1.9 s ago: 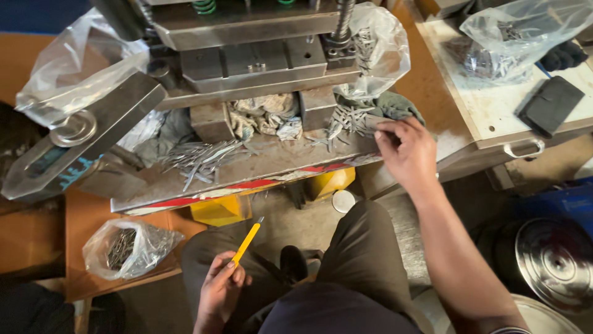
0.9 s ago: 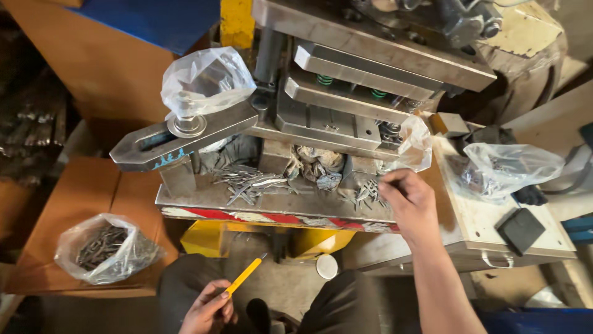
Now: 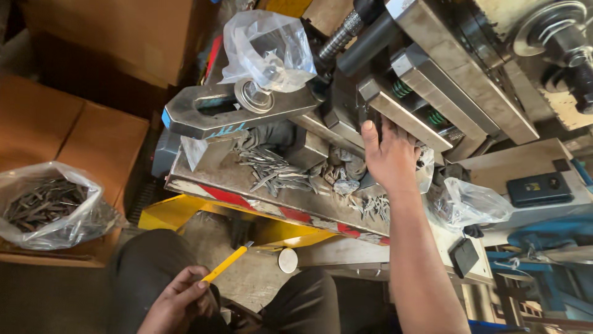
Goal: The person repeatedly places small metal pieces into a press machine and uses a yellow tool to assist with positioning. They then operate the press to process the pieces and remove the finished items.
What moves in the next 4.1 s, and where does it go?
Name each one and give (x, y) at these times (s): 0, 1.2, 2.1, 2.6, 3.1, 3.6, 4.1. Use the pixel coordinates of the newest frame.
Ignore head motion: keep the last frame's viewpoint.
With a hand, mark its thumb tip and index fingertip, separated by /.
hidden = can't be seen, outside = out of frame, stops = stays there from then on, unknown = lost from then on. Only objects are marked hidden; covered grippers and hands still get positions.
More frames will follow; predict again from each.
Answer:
yellow utility knife: (225, 263) (228, 264) (226, 265) (229, 263) (229, 263) (224, 259) (223, 251)
left hand: (203, 284)/(206, 276) (205, 283)/(210, 277) (204, 287)/(206, 278) (208, 284)/(212, 275) (209, 282)/(213, 274) (203, 279)/(207, 268) (202, 272)/(206, 261)
right hand: (367, 127)/(386, 110) (370, 134)/(393, 118) (355, 142)/(398, 118) (361, 137)/(404, 111) (373, 125)/(395, 107) (361, 148)/(396, 117) (384, 155)/(403, 132)

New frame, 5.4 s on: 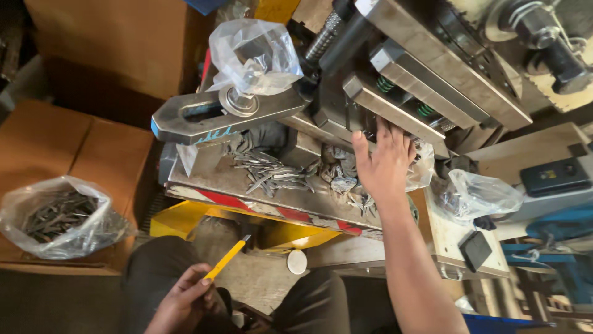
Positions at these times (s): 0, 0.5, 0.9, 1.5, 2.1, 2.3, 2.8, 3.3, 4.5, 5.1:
yellow utility knife: (226, 259) (218, 264) (217, 261) (216, 261) (221, 265) (218, 264) (218, 262) (218, 262) (213, 268) (216, 296)
left hand: (205, 283)/(207, 271) (198, 287)/(203, 274) (196, 284)/(201, 271) (196, 286)/(200, 275) (199, 291)/(204, 277) (198, 289)/(203, 275) (199, 285)/(204, 274) (200, 282)/(205, 273) (190, 292)/(201, 268) (197, 299)/(209, 280)
right hand: (357, 136)/(381, 115) (356, 125)/(376, 111) (354, 132)/(381, 114) (344, 140)/(384, 115) (344, 146)/(384, 114) (344, 150)/(388, 121) (356, 145)/(389, 112) (355, 142)/(381, 110) (370, 209)/(364, 213) (373, 218)/(371, 228)

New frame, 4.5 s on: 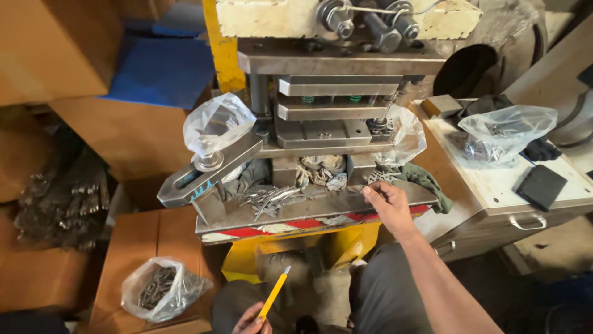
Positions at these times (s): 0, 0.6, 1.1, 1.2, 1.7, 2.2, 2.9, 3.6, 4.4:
yellow utility knife: (273, 294) (284, 316) (263, 324) (266, 323) (316, 158) (332, 136) (319, 134) (331, 132) (270, 310)
left hand: (262, 318)/(263, 297) (269, 323)/(273, 305) (253, 323)/(260, 312) (253, 319)/(259, 309) (294, 174)/(296, 169) (322, 142)/(322, 138) (309, 137)/(311, 135) (320, 136)/(321, 134) (259, 316)/(261, 309)
right hand: (366, 192)/(366, 197) (370, 197)/(374, 207) (377, 196)/(378, 206) (375, 196)/(378, 207) (368, 201)/(372, 205) (372, 204)/(376, 206) (371, 204)/(375, 205) (368, 204)/(371, 204) (338, 153)/(352, 119)

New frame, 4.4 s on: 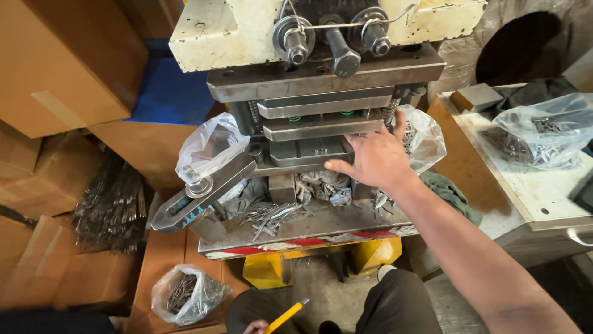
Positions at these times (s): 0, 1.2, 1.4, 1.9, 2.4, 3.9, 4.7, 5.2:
yellow utility knife: (284, 317) (287, 309) (288, 307) (285, 314) (288, 310) (305, 317) (284, 307) (290, 309)
small thin metal strip: hidden (448, 140) (446, 143) (344, 141) (342, 139) (285, 142) (285, 142) hidden
left hand: (273, 322)/(275, 316) (271, 315)/(275, 297) (273, 313)/(276, 297) (270, 320)/(273, 308) (270, 324)/(274, 313) (289, 328)/(290, 318) (263, 323)/(267, 317) (270, 325)/(274, 318)
right hand: (329, 167)/(344, 127) (438, 133)/(439, 129) (424, 142)/(427, 131) (350, 160)/(342, 146) (357, 145)/(356, 142) (317, 146)/(336, 115) (317, 156)/(329, 129) (390, 208)/(387, 197)

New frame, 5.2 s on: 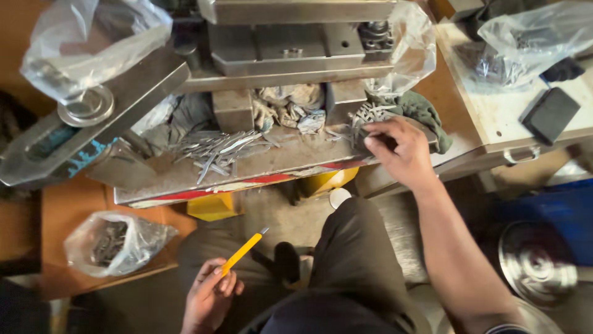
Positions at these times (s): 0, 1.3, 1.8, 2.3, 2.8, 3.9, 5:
yellow utility knife: (241, 252) (249, 250) (251, 250) (263, 153) (274, 226) (269, 221) (266, 221)
small thin metal strip: hidden (371, 119) (385, 99) (370, 126) (373, 108) (251, 9) (250, 18)
left hand: (219, 272)/(223, 264) (226, 267)/(231, 261) (226, 269)/(231, 258) (240, 200)/(241, 185) (260, 243)/(262, 236) (256, 241)/(259, 235) (253, 241)/(256, 236)
right hand: (368, 141)/(368, 127) (377, 114)/(375, 115) (388, 121)/(386, 107) (387, 132)/(384, 121) (380, 128)/(381, 119) (265, 33)/outside (265, 40)/outside

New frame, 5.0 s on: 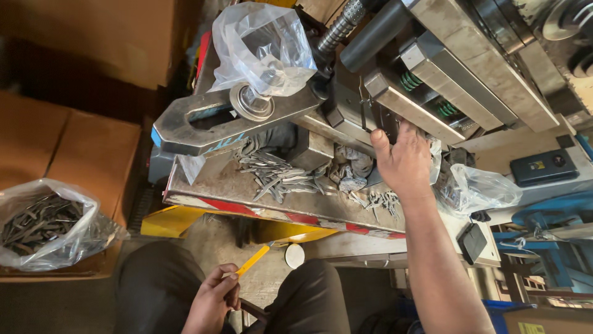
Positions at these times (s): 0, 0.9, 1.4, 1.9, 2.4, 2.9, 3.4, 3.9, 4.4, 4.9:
yellow utility knife: (253, 260) (249, 260) (249, 260) (247, 262) (251, 257) (329, 149) (356, 120) (345, 147) (376, 146) (228, 232)
left hand: (233, 277)/(236, 273) (230, 278)/(233, 273) (231, 277)/(235, 272) (230, 278)/(233, 274) (230, 275)/(232, 269) (298, 181)/(302, 171) (342, 124)/(344, 118) (326, 168)/(326, 159) (357, 163)/(358, 154) (217, 276)/(216, 260)
right hand: (373, 132)/(400, 111) (364, 145)/(402, 119) (367, 144)/(400, 118) (362, 146)/(399, 120) (360, 150)/(398, 102) (362, 155)/(391, 103) (368, 161)/(390, 110) (372, 164)/(384, 116) (367, 162)/(387, 121) (357, 163)/(370, 113)

